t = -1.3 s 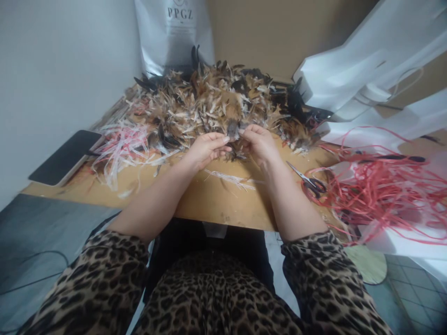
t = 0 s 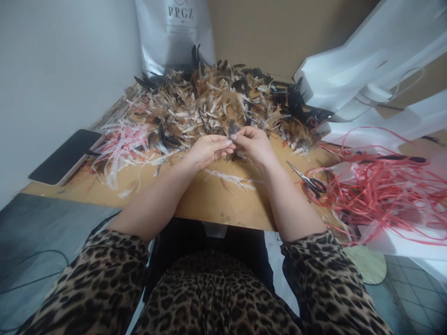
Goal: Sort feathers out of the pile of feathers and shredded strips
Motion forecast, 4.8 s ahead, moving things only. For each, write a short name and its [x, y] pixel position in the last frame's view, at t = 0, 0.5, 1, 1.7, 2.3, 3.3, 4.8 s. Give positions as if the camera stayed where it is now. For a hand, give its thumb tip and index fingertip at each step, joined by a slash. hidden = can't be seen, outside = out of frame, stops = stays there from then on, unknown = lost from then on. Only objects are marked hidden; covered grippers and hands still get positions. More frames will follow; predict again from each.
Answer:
small bunch of brown-grey feathers: [233, 131] [227, 129] [222, 125] [221, 128] [222, 125] [227, 125] [228, 128]
left hand: [233, 142]/[232, 143] [228, 135]/[226, 138] [225, 133]/[222, 134] [223, 137]/[222, 136] [223, 135]/[223, 133] [229, 134]/[227, 136] [229, 139]/[228, 140]
right hand: [229, 135]/[236, 139] [235, 137]/[238, 139] [240, 149]/[238, 151] [250, 126]/[247, 128] [242, 129]/[241, 128] [234, 131]/[240, 136] [232, 131]/[240, 139]

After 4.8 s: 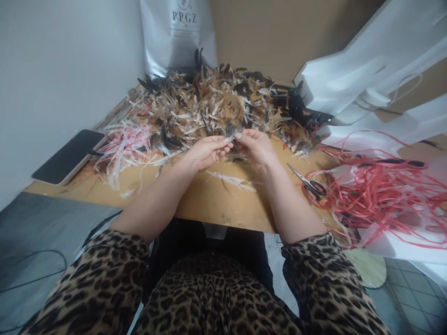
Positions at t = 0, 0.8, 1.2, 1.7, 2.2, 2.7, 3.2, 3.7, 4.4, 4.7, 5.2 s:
small bunch of brown-grey feathers: [230, 130] [233, 130] [234, 129] [232, 132] [227, 130] [228, 129] [233, 137] [232, 134] [235, 137] stops
slender tan feather: hidden hidden hidden hidden hidden [242, 152] [250, 134] [245, 135] hidden hidden hidden
left hand: [230, 141]/[230, 142] [232, 142]/[233, 141] [235, 140]/[232, 142] [236, 141]/[232, 145] [230, 134]/[227, 139] [231, 135]/[227, 139] [236, 146]/[236, 146] [235, 142]/[235, 143] [238, 145]/[235, 149] [238, 147]/[237, 150] [239, 146]/[235, 153]
right hand: [234, 133]/[241, 141] [232, 132]/[239, 138] [231, 132]/[234, 137] [231, 133]/[236, 139] [245, 152]/[242, 153] [246, 153]/[243, 155] [247, 138]/[247, 141] [241, 139]/[240, 143] [239, 140]/[242, 144] [238, 141]/[241, 145] [241, 139]/[242, 143]

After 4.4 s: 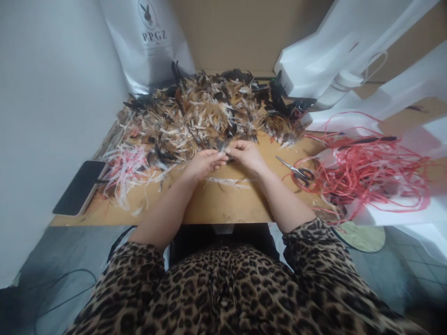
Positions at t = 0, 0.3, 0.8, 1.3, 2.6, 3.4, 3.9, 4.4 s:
small bunch of brown-grey feathers: [221, 146] [222, 146] [221, 147] [215, 141] [216, 142] [213, 140] [216, 141] [210, 140]
grey-brown feather: hidden hidden hidden [232, 158] [229, 153] [234, 148] [229, 150] [236, 146]
left hand: [225, 153]/[224, 156] [226, 154]/[226, 157] [226, 154]/[224, 159] [220, 148]/[218, 151] [220, 148]/[218, 152] [218, 148]/[217, 149] [222, 149]/[216, 152] [217, 148]/[213, 151]
right hand: [224, 150]/[228, 152] [223, 151]/[228, 152] [226, 148]/[229, 150] [237, 156]/[233, 156] [237, 156]/[237, 157] [231, 152]/[235, 150] [230, 157]/[231, 157] [230, 155]/[230, 148]

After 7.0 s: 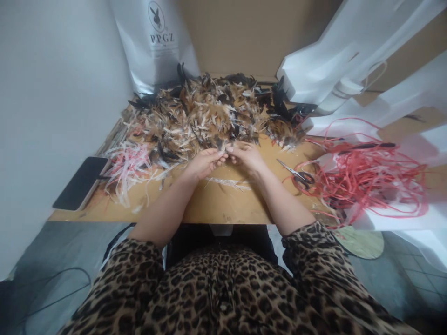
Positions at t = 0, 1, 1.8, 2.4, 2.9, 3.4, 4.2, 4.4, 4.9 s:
dark feather with white fluffy base: hidden hidden hidden hidden hidden [225, 156] [236, 150] [234, 154] [232, 149]
left hand: [224, 153]/[224, 154] [228, 153]/[226, 156] [228, 156]/[226, 159] [228, 156]/[228, 159] [223, 148]/[222, 151] [219, 145]/[218, 146] [220, 147]/[216, 149] [226, 154]/[222, 157] [223, 151]/[222, 151]
right hand: [227, 149]/[226, 147] [227, 148]/[232, 152] [226, 151]/[229, 152] [225, 152]/[231, 153] [242, 141]/[243, 142] [229, 155]/[228, 156] [246, 147]/[248, 143] [245, 151]/[245, 148] [242, 146]/[242, 141]

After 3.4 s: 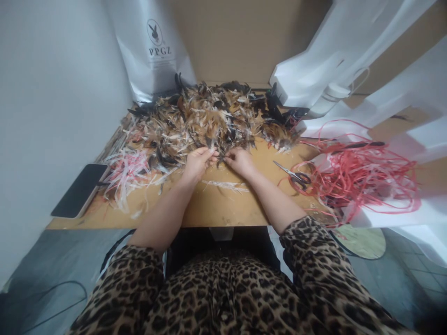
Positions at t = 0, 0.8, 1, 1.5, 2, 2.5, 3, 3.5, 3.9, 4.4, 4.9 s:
small bunch of brown-grey feathers: [211, 143] [213, 145] [218, 148] [217, 149] [216, 146] [218, 148] [217, 148] [221, 151] [221, 150] [223, 151] [219, 147]
dark feather with white fluffy base: [223, 159] [232, 152] [231, 157] [229, 152] [227, 152] [227, 154] [231, 156] [230, 156] [229, 154] [227, 149] [231, 140]
left hand: [216, 149]/[215, 150] [217, 150]/[214, 153] [223, 157]/[219, 160] [220, 154]/[220, 155] [220, 151]/[217, 152] [221, 153]/[221, 154] [221, 154]/[221, 155] [223, 158]/[224, 160] [223, 159]/[224, 160] [223, 159]/[224, 159] [221, 154]/[220, 156]
right hand: [226, 158]/[225, 159] [242, 149]/[244, 146] [241, 154]/[241, 150] [238, 149]/[238, 144] [225, 148]/[226, 150] [227, 148]/[234, 151] [226, 149]/[236, 154] [224, 149]/[233, 154] [226, 146]/[235, 151] [226, 144]/[232, 149] [222, 150]/[226, 153]

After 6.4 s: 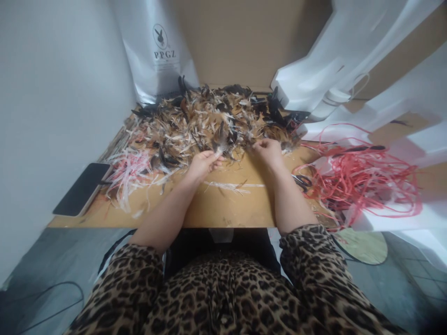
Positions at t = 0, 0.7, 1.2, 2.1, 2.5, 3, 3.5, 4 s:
small brown feather: hidden hidden hidden hidden [256, 140] [246, 134] [240, 144] [229, 156]
right hand: [253, 146]/[253, 149] [236, 155]/[239, 155] [225, 153]/[229, 155] [224, 153]/[228, 156] [259, 138]/[258, 139] [248, 138]/[248, 139] [240, 146]/[243, 145] [230, 160]/[230, 161]

